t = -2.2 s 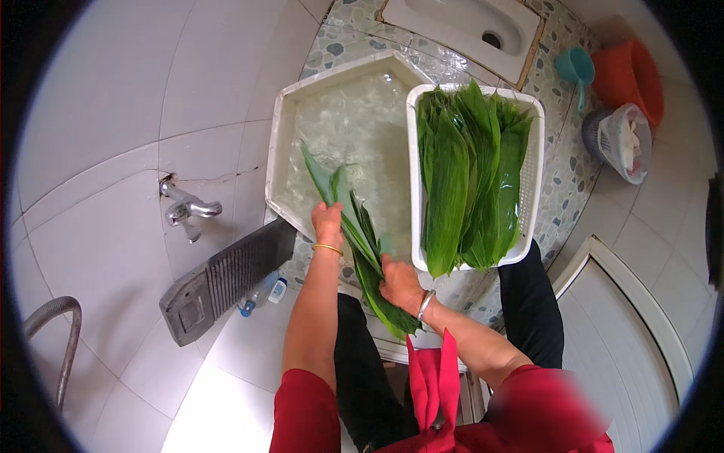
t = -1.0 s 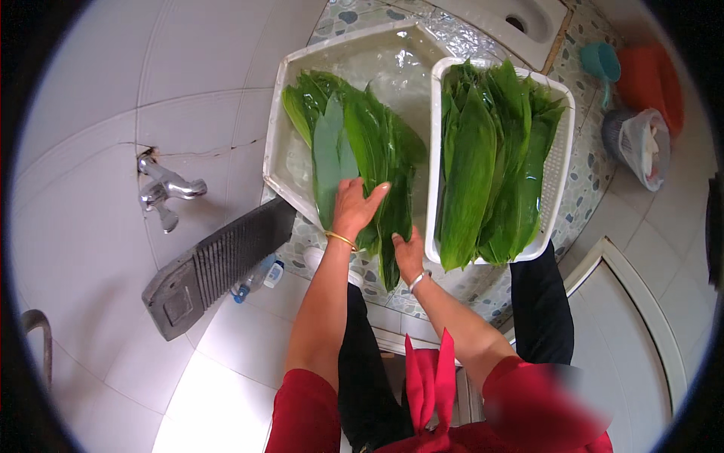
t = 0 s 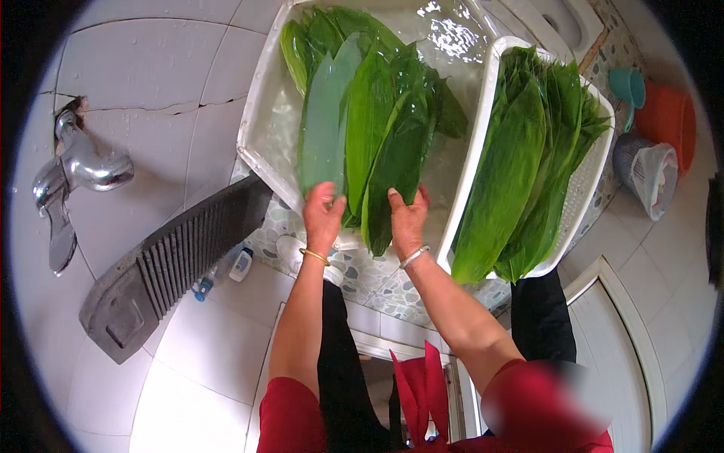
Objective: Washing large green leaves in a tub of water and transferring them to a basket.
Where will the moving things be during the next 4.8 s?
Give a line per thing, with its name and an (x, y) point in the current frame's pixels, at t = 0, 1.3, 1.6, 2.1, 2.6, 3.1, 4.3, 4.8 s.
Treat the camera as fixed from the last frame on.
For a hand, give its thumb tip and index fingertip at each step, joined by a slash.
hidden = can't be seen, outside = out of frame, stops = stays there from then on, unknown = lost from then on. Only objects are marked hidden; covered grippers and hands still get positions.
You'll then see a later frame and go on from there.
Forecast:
bunch of large green leaves: (368, 130) (380, 118) (380, 119) (404, 128) (402, 138) (393, 147) (330, 137) (315, 129)
left hand: (341, 204)/(329, 182) (370, 177)/(336, 155) (373, 188)/(351, 172) (351, 175)/(343, 167) (354, 149)/(340, 149) (328, 152)/(331, 143) (322, 185)/(338, 179) (334, 183)/(326, 168)
right hand: (387, 191)/(399, 183) (410, 167)/(394, 163) (396, 174)/(404, 176) (402, 180)/(405, 175) (387, 175)/(396, 172) (386, 180)/(391, 171) (351, 182)/(355, 164) (395, 113)/(416, 101)

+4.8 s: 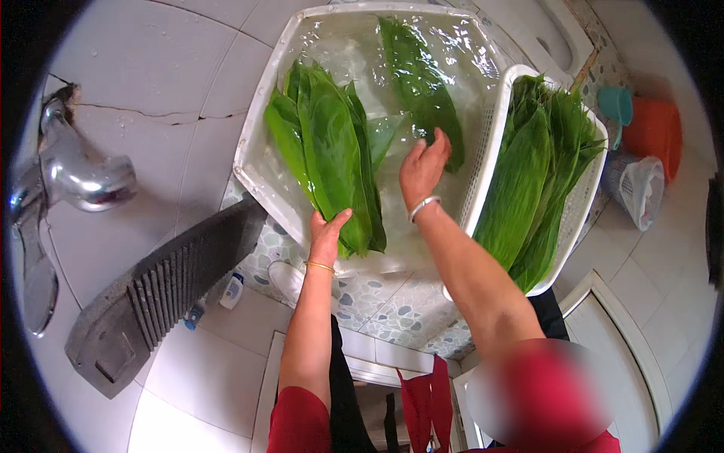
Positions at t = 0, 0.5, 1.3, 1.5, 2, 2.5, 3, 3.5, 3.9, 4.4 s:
bunch of large green leaves: (330, 153) (327, 151) (336, 157) (363, 145) (364, 152) (367, 130) (366, 157) (369, 164) (376, 156) (383, 158)
single dark green leaf: (423, 88) (423, 75) (393, 147) (413, 139) hidden hidden hidden hidden hidden hidden
left hand: (349, 210)/(340, 194) (343, 208)/(335, 192) (346, 214)/(342, 196) (352, 194)/(342, 181) (350, 190)/(343, 190) (418, 160)/(416, 150) (347, 183)/(321, 156) (338, 173)/(324, 168) (376, 222)/(365, 202) (357, 208)/(361, 205)
right hand: (416, 140)/(436, 129) (421, 131)/(440, 133) (382, 189)/(377, 188) (386, 182)/(388, 182) (367, 205)/(368, 199) (376, 213)/(381, 208) (381, 220)/(384, 202) (378, 215)/(377, 204) (382, 208)/(382, 201) (386, 205)/(383, 201)

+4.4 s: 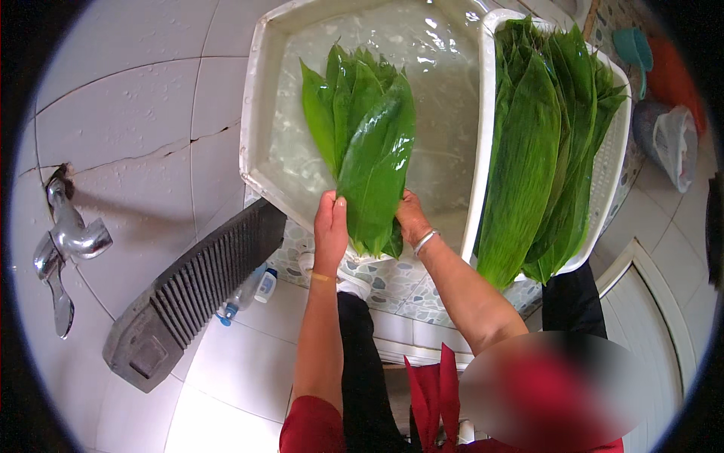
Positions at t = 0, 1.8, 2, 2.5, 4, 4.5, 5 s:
bunch of large green leaves: (368, 147) (286, 268) (202, 266) (215, 179) (205, 166) (174, 160) (174, 150)
chrome tap lever handle: (57, 289) (57, 289) (40, 318) (34, 260) (32, 230) (31, 229) hidden
right hand: (382, 193)/(380, 189) (285, 301)/(272, 282) (201, 292)/(202, 270) (209, 194)/(212, 188) (199, 187)/(193, 183) (164, 181)/(160, 179) (160, 179)/(163, 172)

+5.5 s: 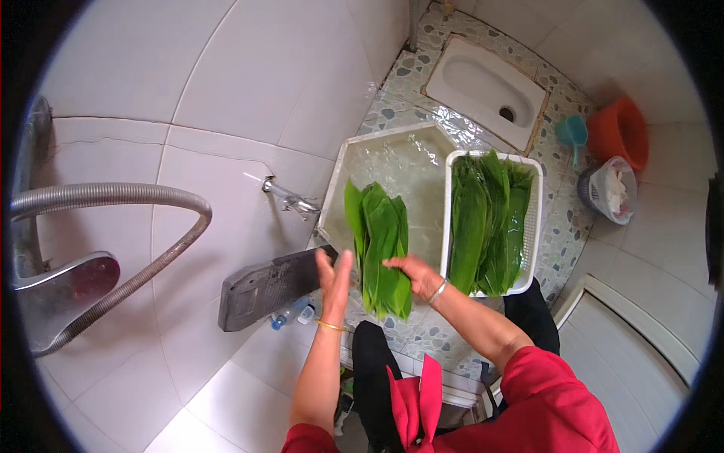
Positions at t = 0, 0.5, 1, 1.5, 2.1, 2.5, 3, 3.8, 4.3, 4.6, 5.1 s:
bunch of large green leaves: (381, 247) (390, 217) (405, 288) (413, 291) (426, 294) (418, 267) (502, 218) (502, 222) hidden hidden hidden
white plastic basket of leaves: (492, 223) (492, 223) (492, 223) (492, 223) (492, 223) (492, 223) (492, 223) (493, 226) (489, 244) (494, 241) (512, 258)
left hand: (352, 257)/(342, 250) (406, 269)/(383, 242) (406, 297)/(397, 283) (409, 300)/(404, 287) (420, 309)/(411, 294) (421, 290)/(408, 277) (500, 258)/(484, 240) (459, 243)/(457, 236) (473, 306)/(469, 298) (482, 338)/(475, 332) (497, 396)/(487, 392)
right hand: (384, 263)/(377, 259) (417, 280)/(415, 255) (414, 300)/(416, 289) (416, 298)/(417, 292) (428, 306)/(426, 296) (434, 290)/(433, 275) (513, 262)/(516, 244) (535, 254)/(543, 244) (557, 299)/(549, 294) (557, 337)/(554, 316) (617, 381)/(614, 349)

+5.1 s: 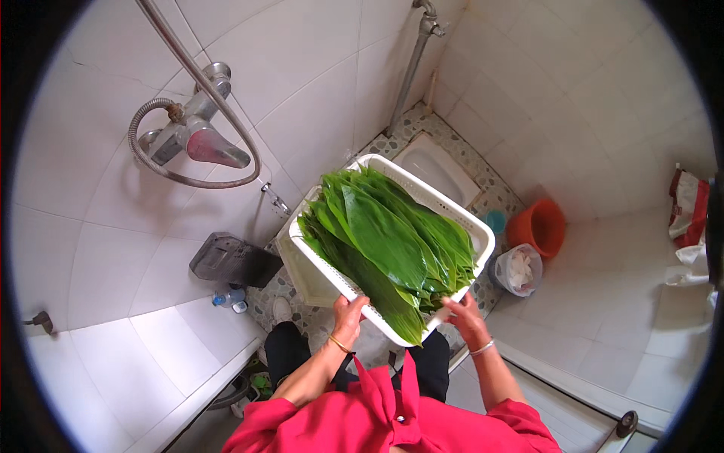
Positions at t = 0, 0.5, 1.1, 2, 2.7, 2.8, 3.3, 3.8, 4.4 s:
white plastic basket of leaves: (391, 247) (393, 245) (410, 235) (418, 205) (410, 226) (428, 207) (407, 233) (386, 232) (385, 235)
left hand: (367, 298)/(362, 296) (376, 300)/(370, 301) (416, 288)/(398, 236) (433, 284)/(357, 234) (426, 330)/(364, 280) (428, 329)/(379, 281) (420, 341)/(373, 295) (386, 317)/(328, 276) (390, 324)/(328, 276)
right hand: (446, 300)/(447, 291) (447, 304)/(444, 298) (476, 293)/(476, 253) outside outside unknown

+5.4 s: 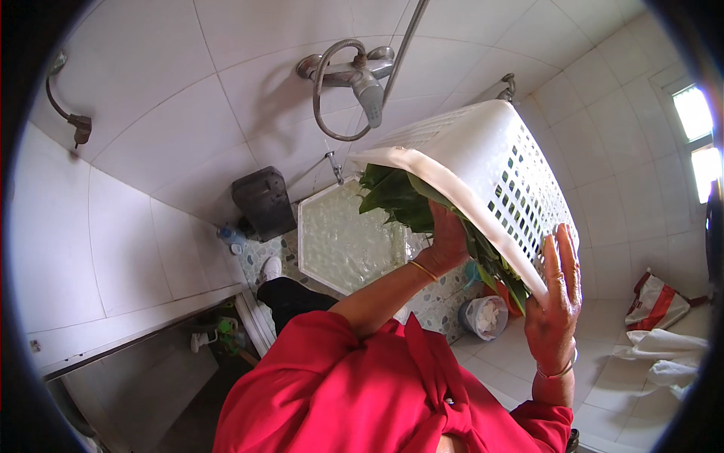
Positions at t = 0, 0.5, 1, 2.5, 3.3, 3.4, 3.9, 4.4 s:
left hand: (490, 220)/(473, 191) (482, 220)/(467, 194) (478, 222)/(467, 201) (478, 231)/(463, 202) (477, 229)/(461, 200) (476, 227)/(461, 199) (447, 203)/(464, 192) (437, 199)/(464, 194)
right hand: (544, 284)/(549, 238) (537, 282)/(543, 236) (534, 279)/(540, 234) (530, 284)/(529, 242) (529, 285)/(527, 241) (528, 284)/(526, 240) (526, 274)/(524, 230) (524, 269)/(520, 225)

